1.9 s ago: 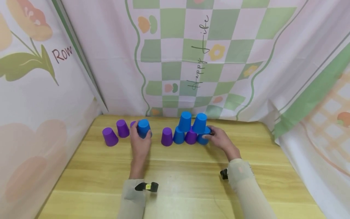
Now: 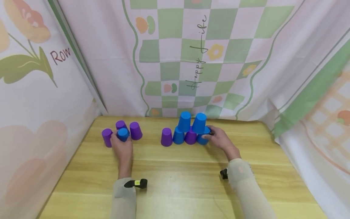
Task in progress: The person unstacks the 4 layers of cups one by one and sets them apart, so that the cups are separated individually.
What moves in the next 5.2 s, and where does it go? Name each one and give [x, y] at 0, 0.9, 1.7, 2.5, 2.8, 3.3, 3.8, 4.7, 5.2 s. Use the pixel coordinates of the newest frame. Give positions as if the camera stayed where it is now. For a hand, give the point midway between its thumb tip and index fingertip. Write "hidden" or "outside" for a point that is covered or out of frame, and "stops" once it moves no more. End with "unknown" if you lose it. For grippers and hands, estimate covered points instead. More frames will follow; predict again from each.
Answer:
left hand: [132, 135] [132, 136] [132, 136] [130, 134] [130, 129] [144, 124] [167, 121] [188, 118] [192, 117]

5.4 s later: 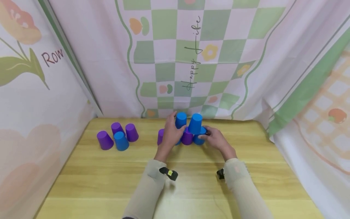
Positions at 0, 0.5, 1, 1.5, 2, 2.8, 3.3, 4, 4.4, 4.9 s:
blue plastic cup: [181, 121] [181, 121] [181, 121] [181, 121] [181, 120] [179, 121] [173, 122] [162, 126] [156, 126] [149, 129]

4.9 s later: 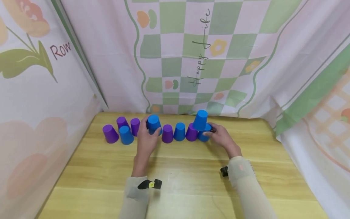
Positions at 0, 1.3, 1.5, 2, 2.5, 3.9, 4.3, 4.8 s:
blue plastic cup: [154, 125] [133, 134] [130, 138] [123, 146] [121, 149] stops
left hand: [162, 122] [141, 132] [137, 135] [130, 142] [124, 146] [124, 133] [132, 125] [159, 120]

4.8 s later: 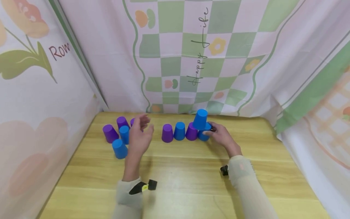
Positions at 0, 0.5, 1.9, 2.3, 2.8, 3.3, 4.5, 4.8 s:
left hand: [158, 120] [184, 121] [209, 115] [210, 115] unknown

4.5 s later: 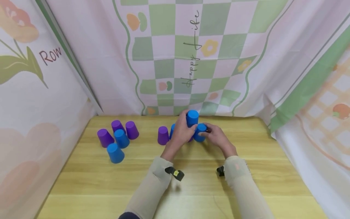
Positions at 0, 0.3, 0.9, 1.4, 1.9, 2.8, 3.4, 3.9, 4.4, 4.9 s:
blue plastic cup: [192, 119] [189, 121] [182, 125] [171, 126] [157, 125] [134, 131] [134, 136] stops
left hand: [200, 116] [198, 118] [190, 123] [180, 125] [166, 123] [144, 129] [144, 135] [142, 133] [142, 128] [148, 124]

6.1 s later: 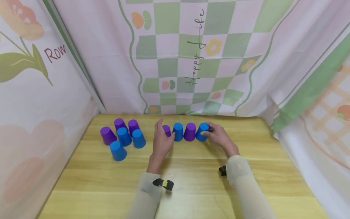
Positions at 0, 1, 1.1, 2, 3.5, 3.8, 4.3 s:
purple plastic cup: [167, 131] [166, 131] [166, 131] [165, 131] [155, 140] [152, 142] [142, 146]
left hand: [176, 125] [174, 129] [174, 129] [173, 130] [164, 139] [160, 140] [151, 144]

